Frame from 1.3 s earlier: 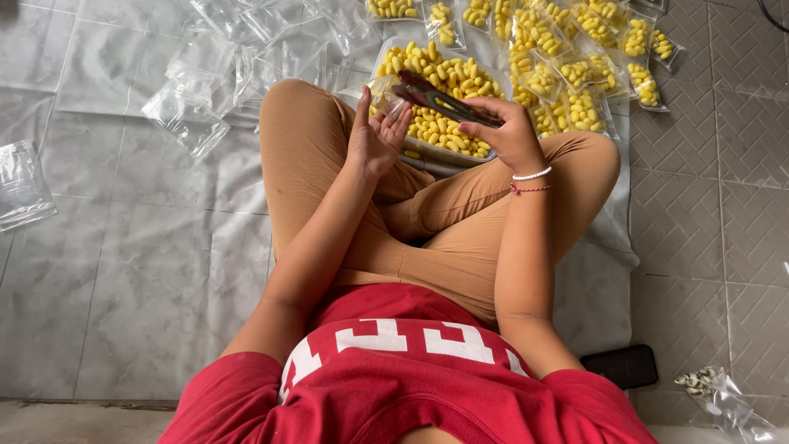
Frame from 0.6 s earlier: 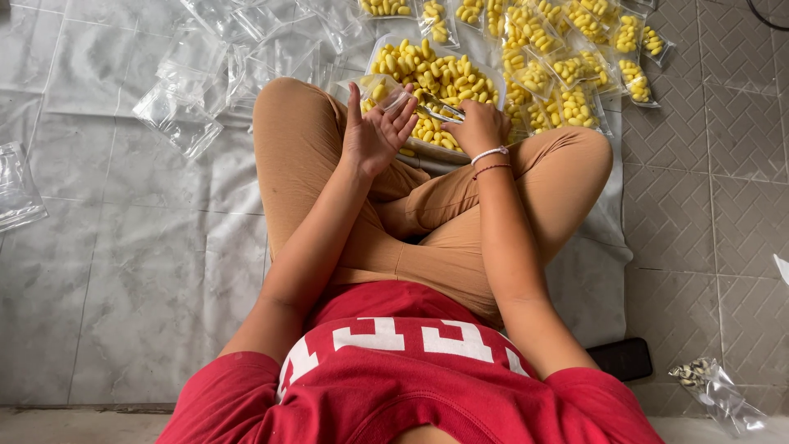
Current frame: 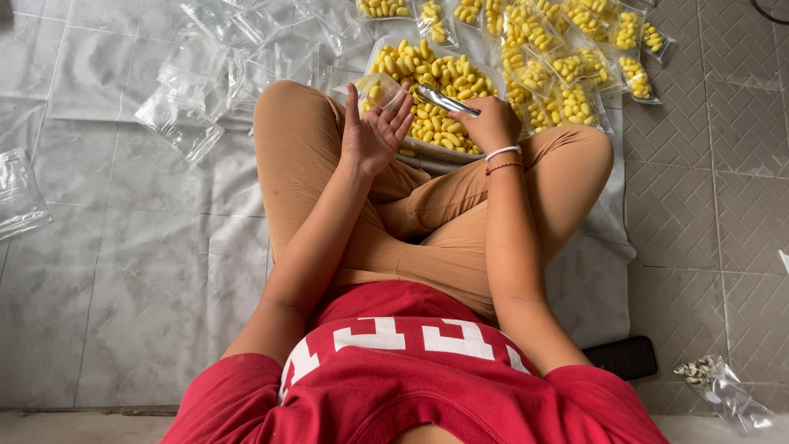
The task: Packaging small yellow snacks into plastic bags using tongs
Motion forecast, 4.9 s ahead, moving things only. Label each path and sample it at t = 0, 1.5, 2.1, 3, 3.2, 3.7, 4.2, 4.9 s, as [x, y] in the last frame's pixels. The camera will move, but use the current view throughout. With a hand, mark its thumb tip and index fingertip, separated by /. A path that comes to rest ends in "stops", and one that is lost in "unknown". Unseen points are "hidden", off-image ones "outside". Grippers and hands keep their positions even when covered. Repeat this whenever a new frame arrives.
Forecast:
metal tongs: [449, 102] [430, 118] [434, 113] [482, 110] [482, 109] [481, 111] [475, 103] [450, 98]
left hand: [351, 85]/[403, 85] [396, 104]/[413, 111] [380, 95]/[397, 99] [368, 90]/[401, 95] [369, 88]/[402, 96] [370, 87]/[403, 95] [374, 88]/[401, 96] [376, 85]/[411, 95]
right hand: [450, 114]/[461, 108] [435, 134]/[435, 108] [443, 135]/[447, 102] [482, 123]/[494, 118] [483, 122]/[495, 110] [476, 122]/[494, 121] [474, 114]/[484, 117] [476, 113]/[466, 100]

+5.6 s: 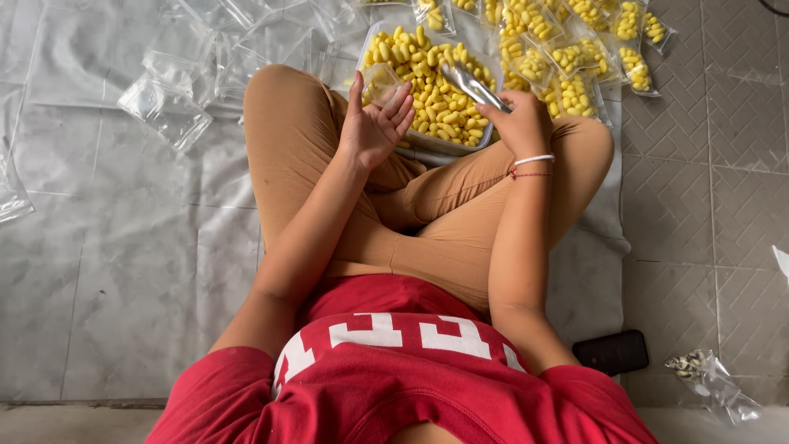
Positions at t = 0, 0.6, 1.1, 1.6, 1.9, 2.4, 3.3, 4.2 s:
metal tongs: [475, 88] [466, 92] [447, 97] [474, 68] [456, 102] [466, 66] [470, 95] [458, 80]
right hand: [477, 103]/[489, 96] [467, 104]/[472, 104] [468, 112]/[462, 95] [484, 90]/[490, 79] [463, 113]/[470, 100] [483, 85]/[483, 77] [469, 108]/[481, 97] [472, 98]/[476, 89]

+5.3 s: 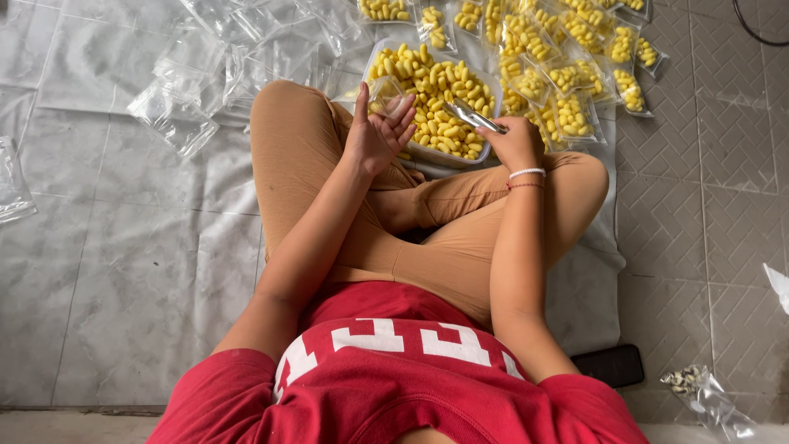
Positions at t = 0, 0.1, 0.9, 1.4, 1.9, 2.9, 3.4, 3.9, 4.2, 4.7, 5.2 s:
metal tongs: [475, 117] [470, 115] [451, 96] [465, 91] [459, 110] [468, 89] [452, 101] [466, 109] [467, 97] [448, 115] [484, 111]
right hand: [478, 131]/[487, 125] [475, 129]/[484, 125] [469, 116]/[467, 99] [472, 106]/[477, 90] [458, 120]/[468, 104] [488, 104]/[480, 96] [472, 117]/[467, 106] [469, 120]/[473, 115] [473, 110]/[475, 105] [470, 126]/[465, 113] [488, 122]/[497, 114]

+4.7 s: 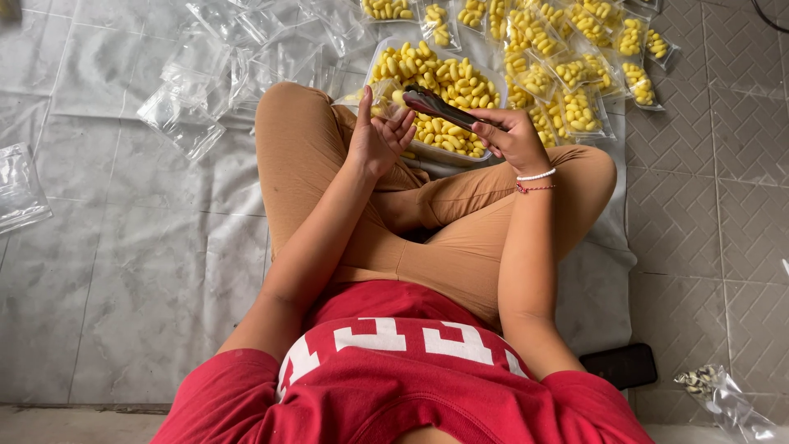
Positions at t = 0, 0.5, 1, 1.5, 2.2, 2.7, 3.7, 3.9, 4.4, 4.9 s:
metal tongs: [450, 113] [487, 109] [488, 109] [450, 119] [475, 84] [451, 129] hidden hidden hidden hidden
small clear zip bag of yellow snacks: [378, 96] [378, 97] [377, 95] [379, 96] [383, 98] [387, 102] [411, 122] [414, 118] [426, 134] [418, 148]
left hand: [365, 88]/[401, 104] [361, 88]/[402, 100] [363, 86]/[398, 96] [365, 89]/[400, 105] [355, 88]/[405, 98] [373, 93]/[411, 100] [387, 100]/[423, 144] [378, 102]/[416, 154] [413, 117]/[408, 121] [422, 123]/[422, 118]
right hand: [473, 124]/[467, 111] [491, 120]/[501, 111] [490, 118]/[496, 117] [475, 126]/[468, 115] [484, 103]/[488, 86] [454, 143]/[467, 136] [412, 128]/[416, 106] [421, 112]/[422, 104] [431, 107]/[433, 114] [423, 120]/[425, 124]

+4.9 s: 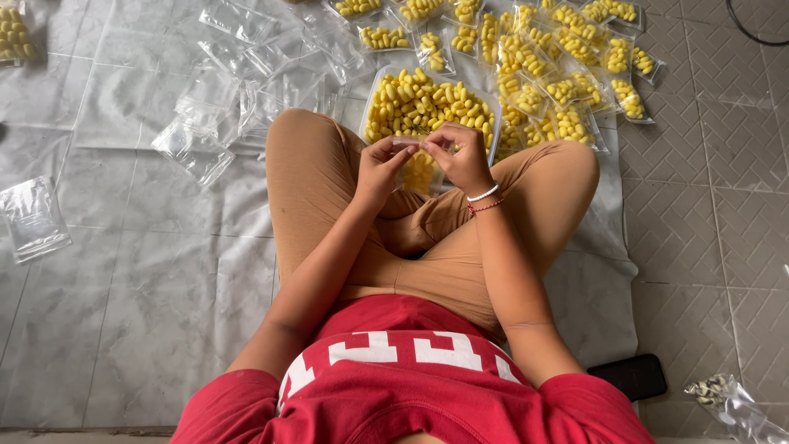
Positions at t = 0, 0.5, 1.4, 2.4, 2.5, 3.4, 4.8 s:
small clear zip bag of yellow snacks: [417, 168] [417, 183] [419, 184] [416, 181] [416, 181] [413, 177] [429, 147]
left hand: [419, 145]/[419, 140] [426, 146]/[424, 144] [429, 145]/[430, 144] [429, 144]/[429, 148] [429, 144]/[429, 147] [416, 140]/[418, 146] [400, 128]/[397, 116]
right hand: [421, 142]/[423, 146] [427, 149]/[426, 156] [426, 148]/[431, 162] [426, 153]/[432, 165] [426, 153]/[432, 165] [429, 155]/[432, 161] [463, 128]/[458, 139]

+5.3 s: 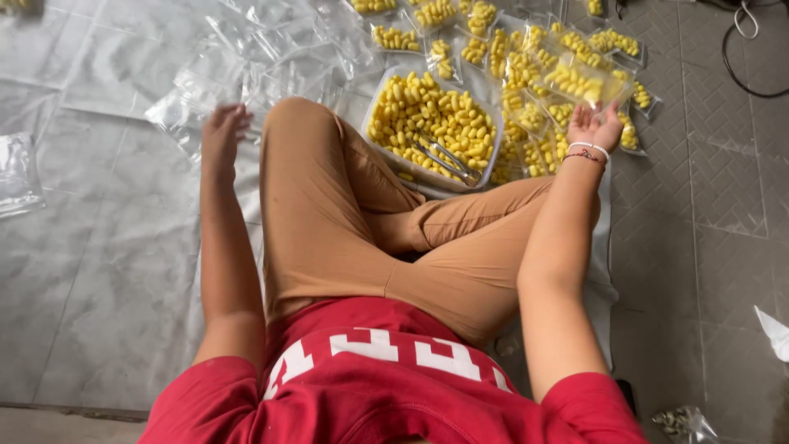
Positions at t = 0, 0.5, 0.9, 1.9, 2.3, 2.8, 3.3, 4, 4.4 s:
left hand: [244, 105]/[244, 106] [265, 96]/[281, 113] [260, 85]/[267, 100] [259, 208]/[246, 173] [252, 205]/[252, 184] [234, 186]/[233, 164] [331, 144]/[317, 147] [351, 196]/[339, 185] [353, 182]/[345, 170]
right hand: [617, 99]/[606, 107] [574, 125]/[573, 131] [572, 104]/[589, 118] [576, 77]/[585, 79] [560, 53]/[562, 51] [556, 54]/[559, 52] [530, 93]/[529, 93] [519, 98]/[515, 98] [518, 96]/[513, 96]

